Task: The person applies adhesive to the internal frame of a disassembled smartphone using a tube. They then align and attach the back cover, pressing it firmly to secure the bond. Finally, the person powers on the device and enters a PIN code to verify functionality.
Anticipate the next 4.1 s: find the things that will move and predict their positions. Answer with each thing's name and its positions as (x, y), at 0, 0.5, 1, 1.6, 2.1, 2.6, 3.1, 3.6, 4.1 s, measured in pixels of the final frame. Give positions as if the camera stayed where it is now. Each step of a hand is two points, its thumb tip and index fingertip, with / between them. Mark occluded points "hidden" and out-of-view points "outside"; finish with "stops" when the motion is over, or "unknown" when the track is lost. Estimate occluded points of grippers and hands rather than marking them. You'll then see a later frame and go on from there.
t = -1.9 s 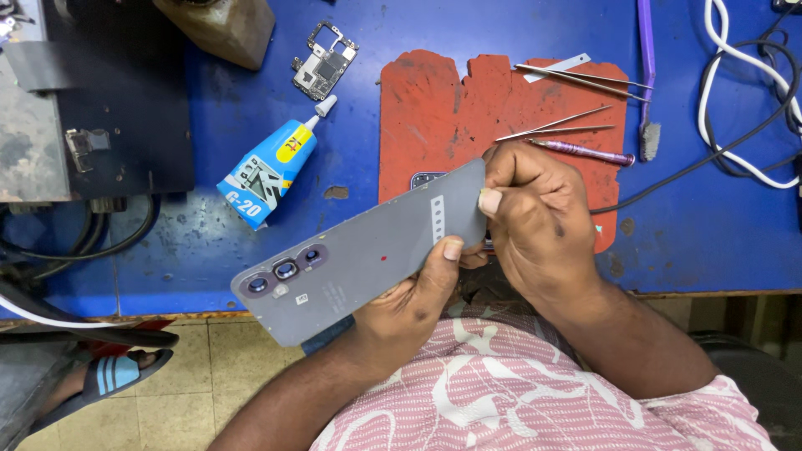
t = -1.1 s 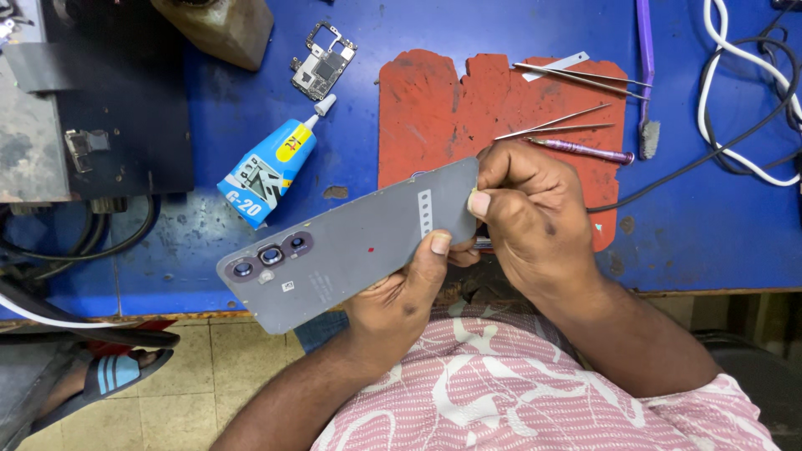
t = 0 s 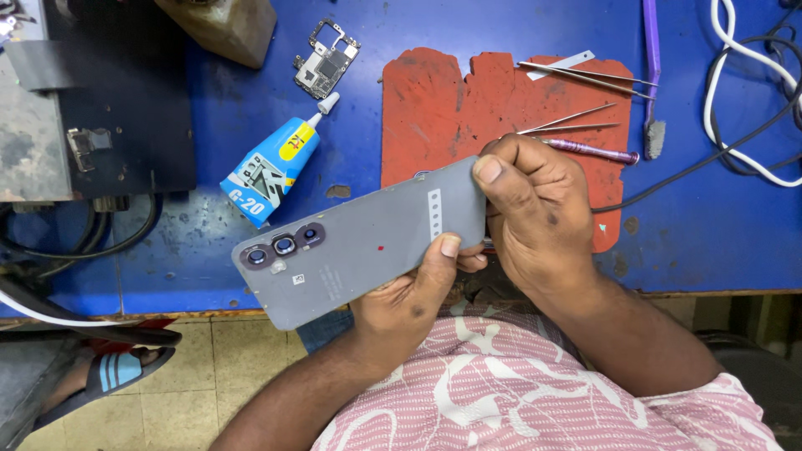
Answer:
phone back cover, blue outside and grey inside: (363, 243) (348, 216) (360, 240) (344, 227) (430, 161) (415, 191) (431, 208) (428, 214) (430, 217)
left hand: (447, 241)/(463, 224) (432, 227)/(447, 217) (444, 229)/(452, 224) (432, 224)/(443, 222) (461, 235)/(457, 232) (343, 181)/(362, 200) (330, 181)/(326, 166) (311, 171)/(307, 169) (325, 177)/(317, 171)
right hand: (494, 164)/(483, 188) (521, 132)/(502, 142) (483, 167)/(482, 164) (579, 121)/(587, 152) (489, 216)/(476, 183) (474, 240)/(460, 212) (470, 255)/(478, 222) (479, 254)/(476, 223) (471, 263)/(475, 227)

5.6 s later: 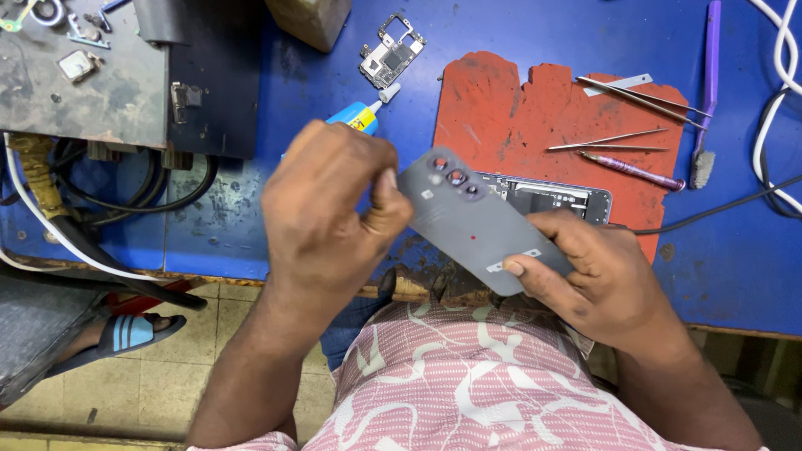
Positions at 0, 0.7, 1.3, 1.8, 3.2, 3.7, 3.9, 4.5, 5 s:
phone back cover, blue outside and grey inside: (481, 223) (479, 186) (459, 197) (462, 193) (494, 187) (479, 221) (725, 123) (703, 196) (520, 219)
left hand: (384, 173)/(384, 162) (453, 205)/(398, 128) (452, 221)/(392, 137) (438, 227)/(394, 121) (408, 168)/(418, 175) (396, 144)/(410, 188) (354, 141)/(366, 140) (355, 180)/(375, 170) (415, 224)/(425, 213)
right hand: (512, 265)/(518, 235) (508, 248)/(510, 219) (482, 254)/(496, 222) (484, 254)/(494, 225) (515, 249)/(509, 213) (510, 274)/(499, 236) (687, 204)/(680, 167) (709, 263)/(682, 198) (545, 272)/(516, 254)

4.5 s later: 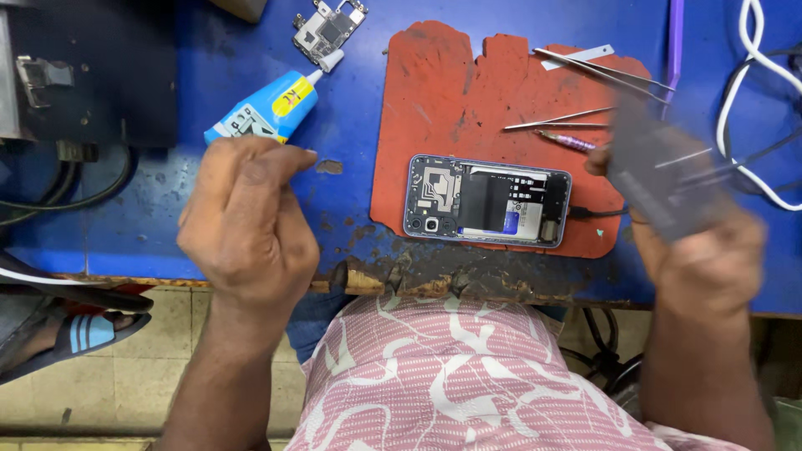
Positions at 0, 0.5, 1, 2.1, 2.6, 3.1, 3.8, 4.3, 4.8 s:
phone back cover, blue outside and grey inside: (670, 169) (483, 200) (484, 199) (488, 203) (485, 204) (491, 200) (492, 199) (491, 203) (486, 197)
left hand: (284, 164)/(301, 153) (361, 211)/(369, 199) (392, 251)/(411, 229) (414, 268)/(424, 246) (416, 275)/(441, 241) (429, 248)/(450, 212) (457, 238)/(455, 187) (467, 237)/(464, 187) (490, 240)/(497, 183)
right hand: (675, 243)/(648, 172) (510, 255)/(477, 237) (513, 255)/(474, 235) (519, 262)/(465, 243) (511, 262)/(463, 243) (521, 254)/(501, 234) (536, 251)/(528, 222) (541, 254)/(548, 219) (538, 251)/(531, 213)

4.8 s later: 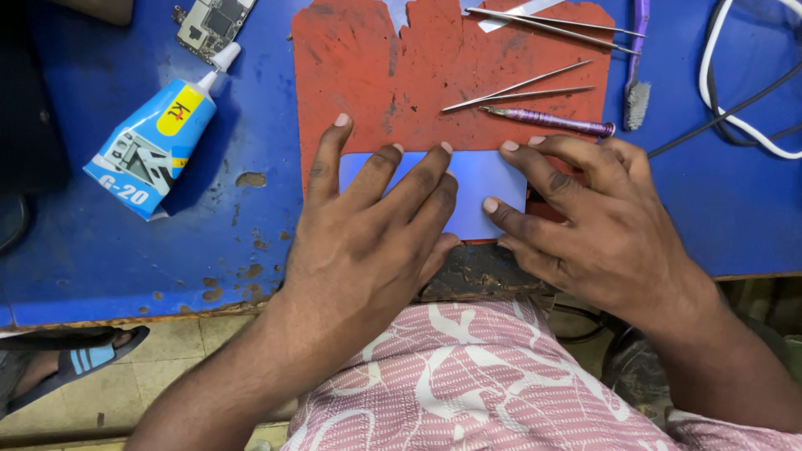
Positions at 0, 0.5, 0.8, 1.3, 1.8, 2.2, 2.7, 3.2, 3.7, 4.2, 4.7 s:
phone back cover, blue outside and grey inside: (436, 195) (436, 198) (437, 199) (435, 202) (418, 209) stops
smartphone body: (436, 197) (436, 199) (437, 200) (436, 203) (422, 209) stops
left hand: (443, 246)/(442, 182) (452, 248)/(448, 184) (457, 247)/(451, 184) (394, 255)/(344, 153) (386, 258)/(327, 170) (384, 260)/(331, 169) (375, 264)/(327, 214) (362, 277)/(321, 244) (354, 280)/(357, 245) (322, 267)/(321, 258) (354, 292)/(358, 268)
right hand: (504, 247)/(490, 208) (495, 249)/(469, 210) (486, 253)/(458, 207) (476, 255)/(439, 211) (420, 263)/(383, 207) (408, 267)/(365, 194) (406, 272)/(368, 198) (403, 268)/(368, 196) (402, 270)/(372, 197) (404, 269)/(375, 196) (417, 269)/(384, 200)

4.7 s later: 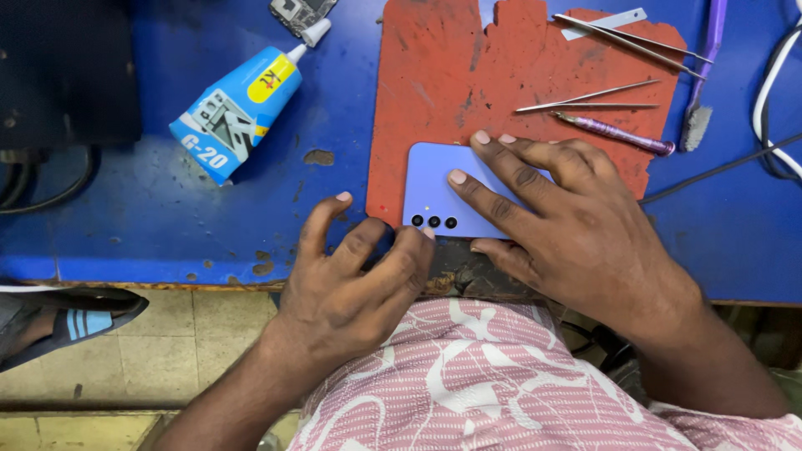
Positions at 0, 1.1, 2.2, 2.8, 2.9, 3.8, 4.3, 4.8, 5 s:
phone back cover, blue outside and grey inside: (489, 193) (479, 199) (462, 200) (489, 187) (490, 188) (482, 195) (480, 197) (490, 200) (499, 202)
smartphone body: (489, 194) (479, 201) (462, 201) (488, 189) (490, 190) (481, 196) (480, 198) (489, 201) (499, 203)
left hand: (415, 266)/(423, 243) (428, 276)/(451, 247) (495, 281)/(515, 254) (500, 233)/(520, 174) (504, 235)/(512, 165) (507, 242)/(511, 173) (483, 243)/(496, 171) (470, 247)/(476, 173) (465, 247)/(476, 170)
right hand: (478, 250)/(458, 178) (543, 256)/(529, 230) (560, 252)/(562, 229) (553, 240)/(569, 207) (549, 242)/(567, 208) (532, 253)/(554, 220) (533, 254)/(531, 219) (514, 256)/(492, 215) (492, 259)/(467, 215)

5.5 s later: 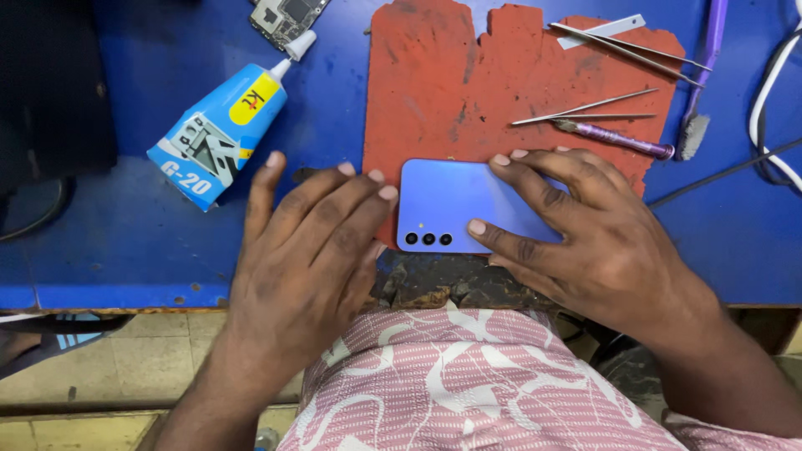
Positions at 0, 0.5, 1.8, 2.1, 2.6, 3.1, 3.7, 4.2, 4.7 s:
phone back cover, blue outside and grey inside: (484, 208) (482, 210) (480, 208) (479, 205) (479, 201) (482, 198) (539, 90) hidden hidden
smartphone body: (484, 209) (482, 212) (480, 209) (479, 207) (479, 203) (482, 199) (536, 119) outside outside
left hand: (374, 250)/(382, 194) (400, 305)/(436, 253) (410, 297)/(452, 245) (427, 294)/(467, 244) (357, 297)/(391, 237) (330, 264)/(348, 219) (473, 120)/(475, 84) outside outside
right hand: (492, 269)/(471, 229) (496, 271)/(471, 227) (523, 265)/(496, 220) (522, 263)/(497, 217) (523, 261)/(498, 215) (496, 255)/(492, 203) (571, 155)/(599, 77) (637, 33)/outside (595, 22)/outside

